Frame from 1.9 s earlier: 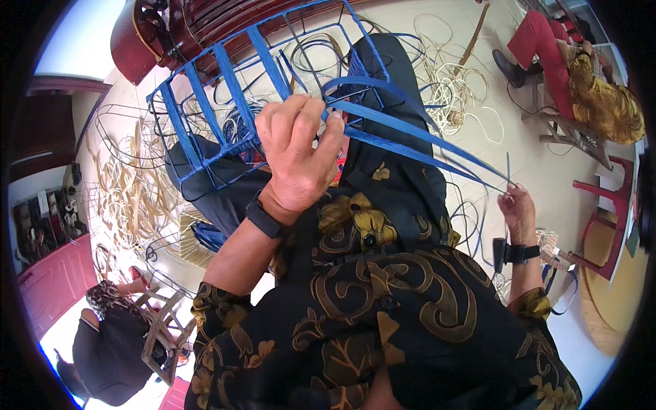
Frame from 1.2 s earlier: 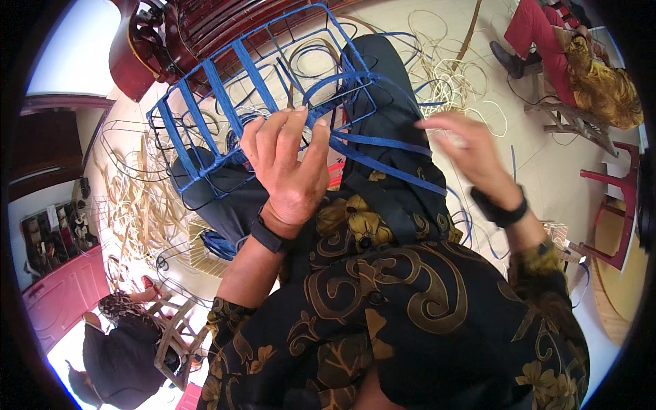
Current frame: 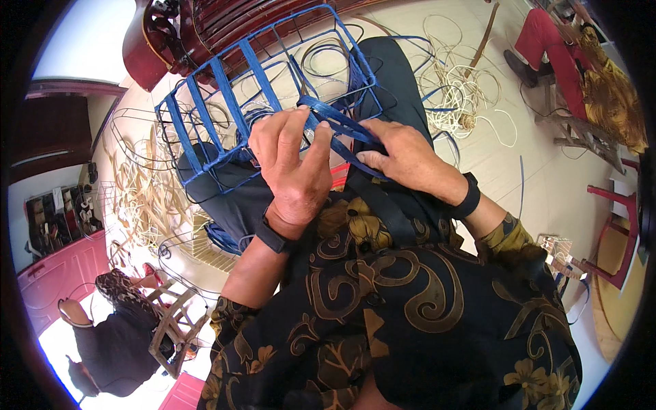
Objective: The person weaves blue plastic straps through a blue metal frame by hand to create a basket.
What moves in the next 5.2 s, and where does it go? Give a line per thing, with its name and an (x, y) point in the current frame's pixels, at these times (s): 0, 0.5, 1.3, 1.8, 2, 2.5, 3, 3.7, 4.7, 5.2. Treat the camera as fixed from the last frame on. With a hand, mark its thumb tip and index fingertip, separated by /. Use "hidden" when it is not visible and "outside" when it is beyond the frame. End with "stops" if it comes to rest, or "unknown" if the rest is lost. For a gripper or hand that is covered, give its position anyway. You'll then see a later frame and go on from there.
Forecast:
blue wire basket frame: (264, 98) (267, 96) (281, 93) (277, 93) (282, 88) (287, 91) (305, 92) (269, 94) stops
bunch of long blue plastic straps: (354, 130) (427, 138) (397, 147) (393, 143) (378, 138) (391, 194) (380, 186) (360, 153) (356, 168) (419, 157)
left hand: (320, 141)/(324, 127) (328, 143)/(329, 129) (316, 136)/(325, 126) (315, 137)/(324, 126) (317, 138)/(328, 126) (308, 137)/(319, 124) (304, 137)/(322, 122) (316, 143)/(324, 128) (316, 142)/(327, 129) (321, 144)/(330, 128)
right hand: (361, 150)/(367, 137) (517, 191)/(522, 193) (602, 133)/(600, 137) outside (397, 139)/(393, 97) (495, 272)/(497, 265) (484, 222)/(485, 221) (378, 159)/(389, 163) (371, 170)/(376, 166) (565, 272)/(572, 262)

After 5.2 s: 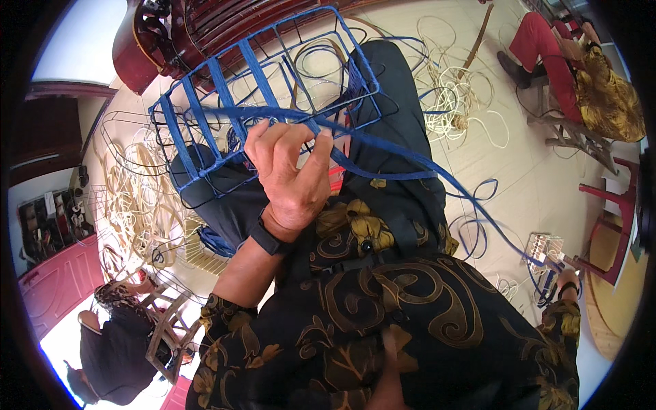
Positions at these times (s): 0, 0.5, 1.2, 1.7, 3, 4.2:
bunch of long blue plastic straps: (415, 159) (351, 163) (349, 143) (325, 124) (325, 122) (318, 101)
left hand: (318, 151)/(328, 136) (313, 146)/(327, 132) (324, 147)/(335, 131) (297, 128)/(296, 114) (295, 125)/(294, 111) (300, 122)/(299, 111)
right hand: (559, 275)/(567, 265) (366, 155)/(368, 145) (353, 150)/(340, 124) (355, 141)/(341, 128) (362, 140)/(354, 129) (338, 83)/(336, 77)

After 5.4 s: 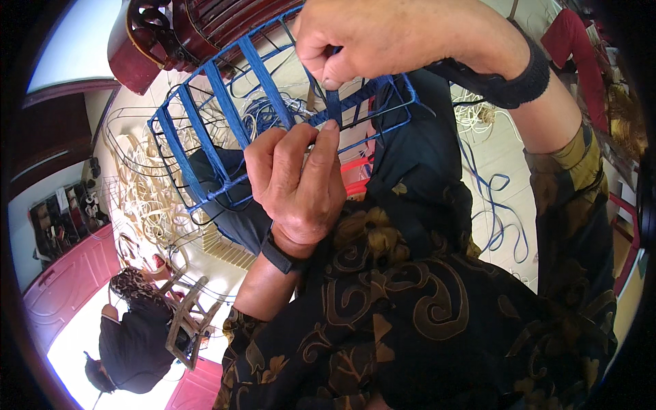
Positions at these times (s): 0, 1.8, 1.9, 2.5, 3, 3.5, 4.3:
blue wire basket frame: (279, 108) (271, 93) (269, 95) (269, 94) (272, 100) (275, 102) (269, 100)
bunch of long blue plastic straps: (333, 105) (309, 61) (306, 61) (339, 78) (415, 135) (423, 127) (307, 57)
left hand: (323, 146)/(330, 126) (324, 149)/(335, 126) (325, 148)/(336, 127) (318, 140)/(311, 116) (318, 143)/(321, 128) (319, 145)/(324, 127) (333, 137)/(329, 124)
right hand: (334, 69)/(342, 58) (284, 7)/outside (281, 7)/outside (398, 9)/outside (494, 151)/(504, 135) (503, 133)/(515, 116) outside

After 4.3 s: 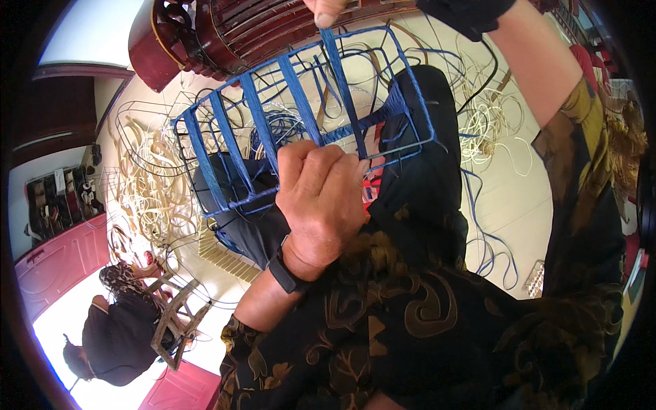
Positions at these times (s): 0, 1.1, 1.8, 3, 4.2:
bunch of long blue plastic straps: (344, 92) (348, 99) (438, 164) (347, 80) (342, 101)
left hand: (356, 167)/(357, 156) (347, 181)/(354, 157) (340, 176)/(347, 164) (346, 178)/(363, 157) (348, 183)/(356, 155)
right hand: (331, 26)/(339, 18) (330, 25)/(340, 19) (533, 191)/(539, 162) (328, 8)/(341, 2) (316, 55)/(327, 52)

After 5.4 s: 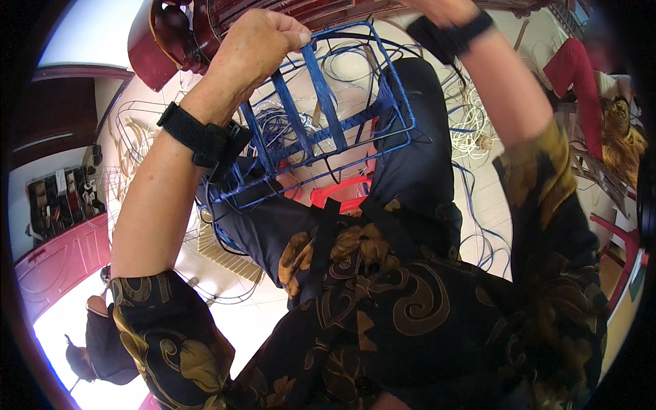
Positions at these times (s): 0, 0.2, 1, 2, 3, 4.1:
blue wire basket frame: (308, 123) (299, 125) (300, 124) (298, 124) (291, 138) (289, 134)
bunch of long blue plastic straps: (324, 97) (319, 98) (320, 97) (326, 94) (348, 163) (470, 178)
left hand: (299, 41)/(300, 45) (302, 35)/(304, 44) (310, 35)/(309, 51) (308, 38)/(309, 54) (318, 181)/(318, 170) (336, 153)/(340, 145)
right hand: outside (397, 119)/(391, 119) (371, 200)/(356, 156) (313, 101)/(312, 87) (352, 196)/(351, 201) unknown

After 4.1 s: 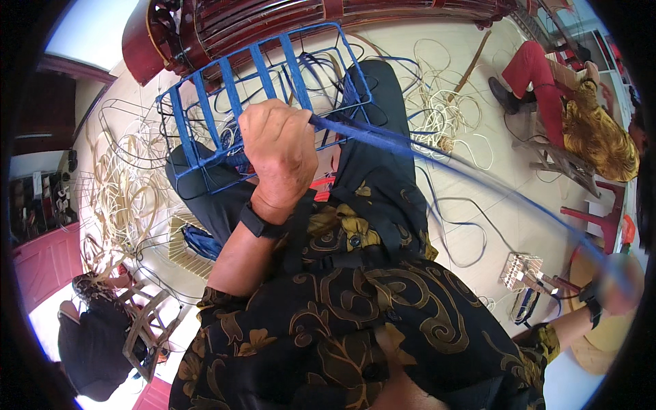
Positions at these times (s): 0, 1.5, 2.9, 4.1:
blue wire basket frame: (266, 105) (276, 107) (280, 103) (275, 103)
bunch of long blue plastic straps: (430, 156) (363, 179) (347, 159) (353, 160)

